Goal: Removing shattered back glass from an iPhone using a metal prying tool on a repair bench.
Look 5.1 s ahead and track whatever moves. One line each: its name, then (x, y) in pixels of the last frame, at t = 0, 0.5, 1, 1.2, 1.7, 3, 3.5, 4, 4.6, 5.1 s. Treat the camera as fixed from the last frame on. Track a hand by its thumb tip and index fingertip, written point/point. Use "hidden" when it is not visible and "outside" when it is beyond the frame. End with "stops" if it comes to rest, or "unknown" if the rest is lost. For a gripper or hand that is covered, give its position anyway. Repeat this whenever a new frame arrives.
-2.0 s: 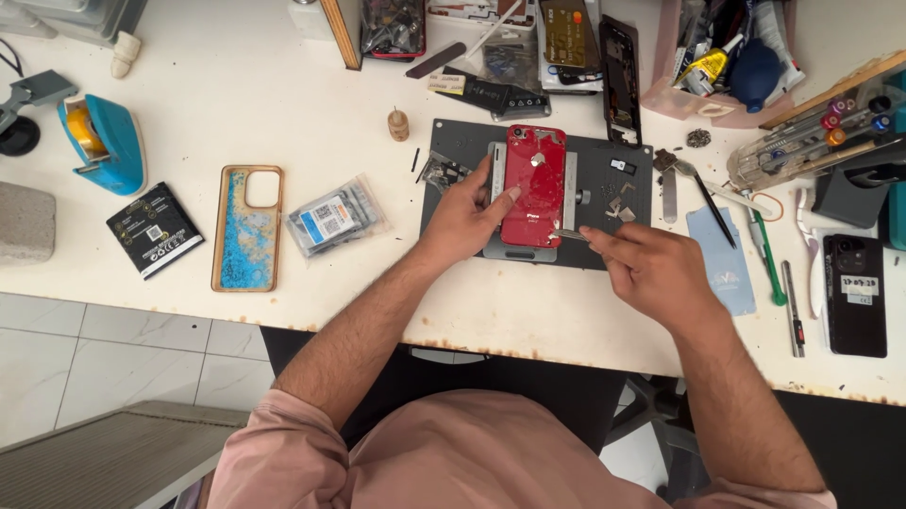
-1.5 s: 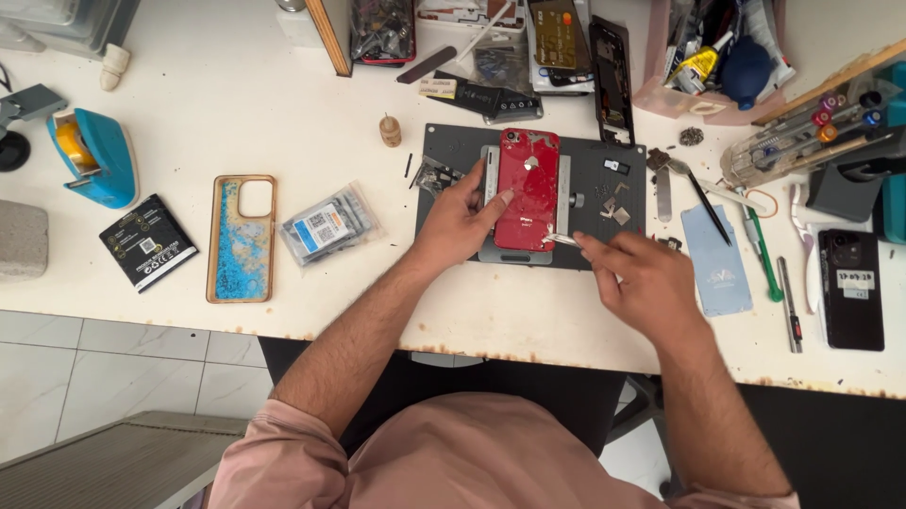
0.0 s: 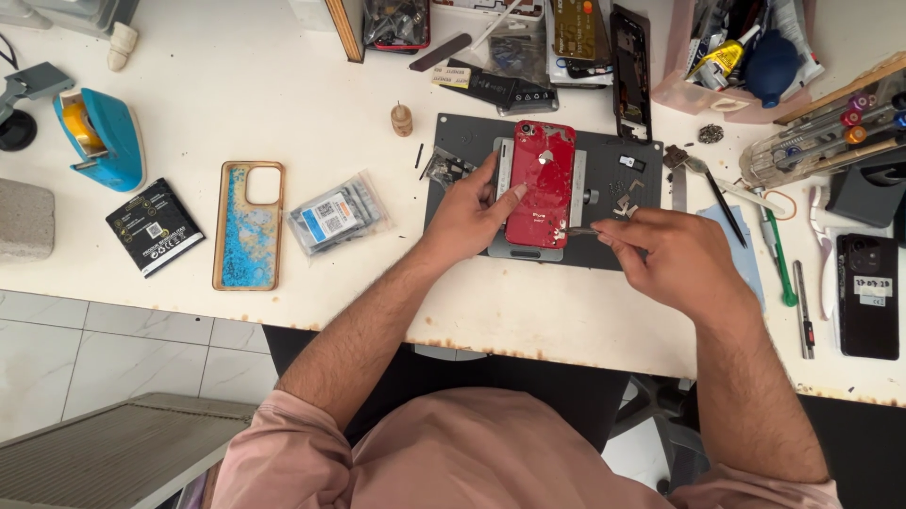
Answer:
metal prying tool: (587, 230) (588, 233) (586, 233) (586, 230) (580, 245) (614, 190) (624, 200) (627, 208) stops
small brown dropper bottle: (402, 120) (402, 120) (402, 120) (402, 120) (402, 120) (402, 120) (402, 120) (455, 154) (529, 237) (539, 241)
left hand: (520, 189)/(496, 149) (519, 191)/(501, 159) (519, 190)/(502, 156) (518, 189)/(499, 158) (518, 188)/(499, 157) (511, 175)/(498, 160) (420, 130)/(374, 85) (465, 172)/(463, 137) (535, 249)/(537, 219) (551, 250)/(546, 227)
right hand: (613, 234)/(596, 226) (600, 234)/(601, 235) (600, 238)/(600, 238) (604, 232)/(601, 233) (592, 259)/(591, 257) (614, 196)/(619, 187) (614, 212)/(622, 197) (617, 213)/(622, 201) stops

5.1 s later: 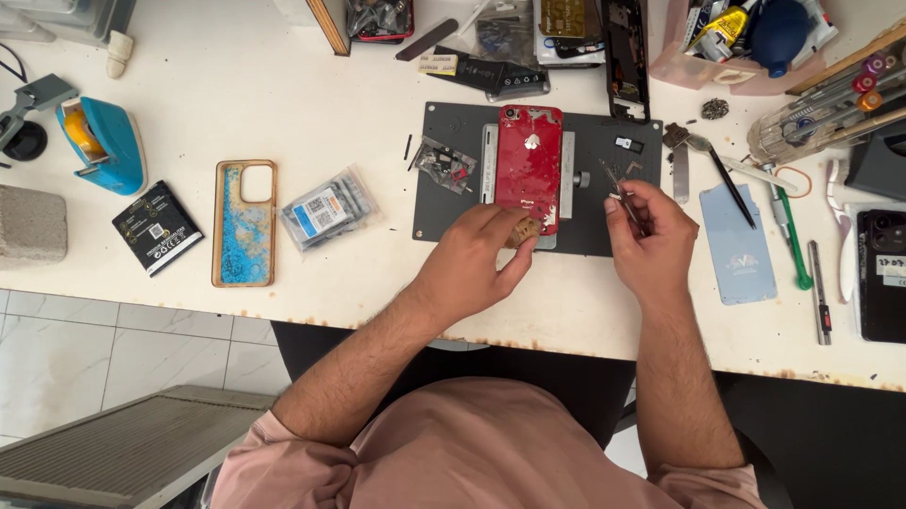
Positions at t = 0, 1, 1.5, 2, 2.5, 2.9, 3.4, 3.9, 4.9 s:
metal prying tool: (623, 198) (620, 199) (620, 199) (620, 195) (621, 196) (600, 216) (579, 229) (576, 230) (567, 230)
small brown dropper bottle: (522, 230) (514, 223) (377, 120) (354, 116) stops
left hand: (534, 239)/(529, 216) (528, 236)/(527, 207) (397, 130)/(375, 90) (360, 127)/(354, 97) (439, 229)/(442, 223) (473, 196)/(458, 166) (494, 195)/(491, 164) (500, 197)/(492, 152) (498, 199)/(489, 154)
right hand: (614, 200)/(618, 190) (612, 201)/(616, 191) (610, 201)/(617, 187) (610, 202)/(618, 186) (612, 198)/(617, 186) (603, 227)/(600, 208) (603, 247)/(595, 238) (599, 250)/(587, 240) (597, 262)/(575, 236)

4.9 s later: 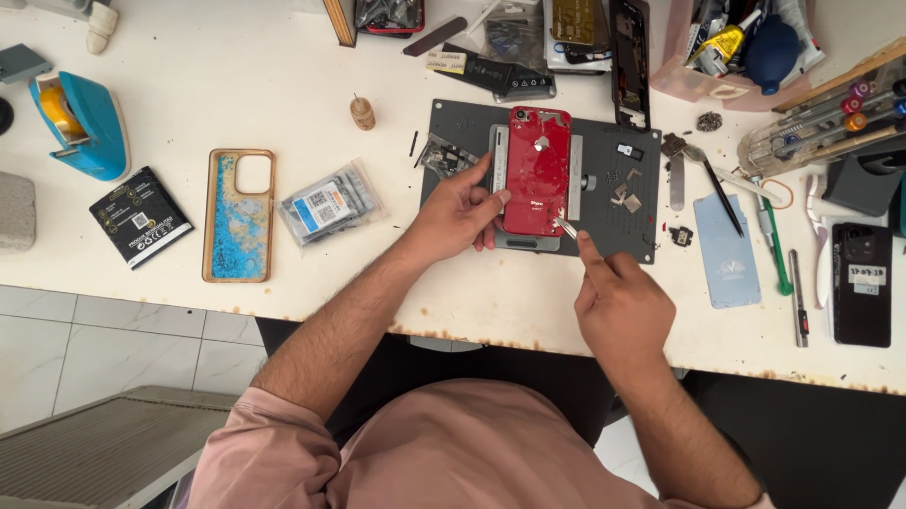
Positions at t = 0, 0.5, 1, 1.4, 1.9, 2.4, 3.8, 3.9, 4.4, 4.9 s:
metal prying tool: (572, 232) (582, 229) (585, 220) (581, 219) (581, 218) (627, 194) (625, 275) (651, 265) (651, 264) (658, 256)
red iPhone with cracked back: (537, 171) (536, 172) (537, 172) (536, 171) (537, 172) (536, 170) (557, 196) stops
grey metal phone clamp: (535, 187) (535, 186) (535, 186) (535, 185) (535, 185) (534, 186) (550, 198) stops
left hand: (505, 199)/(495, 154) (503, 199)/(494, 154) (510, 198)/(491, 152) (509, 197)/(489, 138) (509, 199)/(491, 140) (507, 191)/(490, 144) (473, 199)/(461, 200) (465, 235)/(451, 221) (461, 241)/(452, 223) (474, 241)/(472, 225)
right hand: (600, 264)/(580, 238) (611, 248)/(588, 236) (617, 244)/(597, 230) (632, 225)/(594, 218) (632, 216)/(588, 216) (621, 195)/(613, 180) (605, 269)/(612, 257) (616, 270)/(634, 258) (621, 260)/(646, 247) (623, 247)/(638, 231)

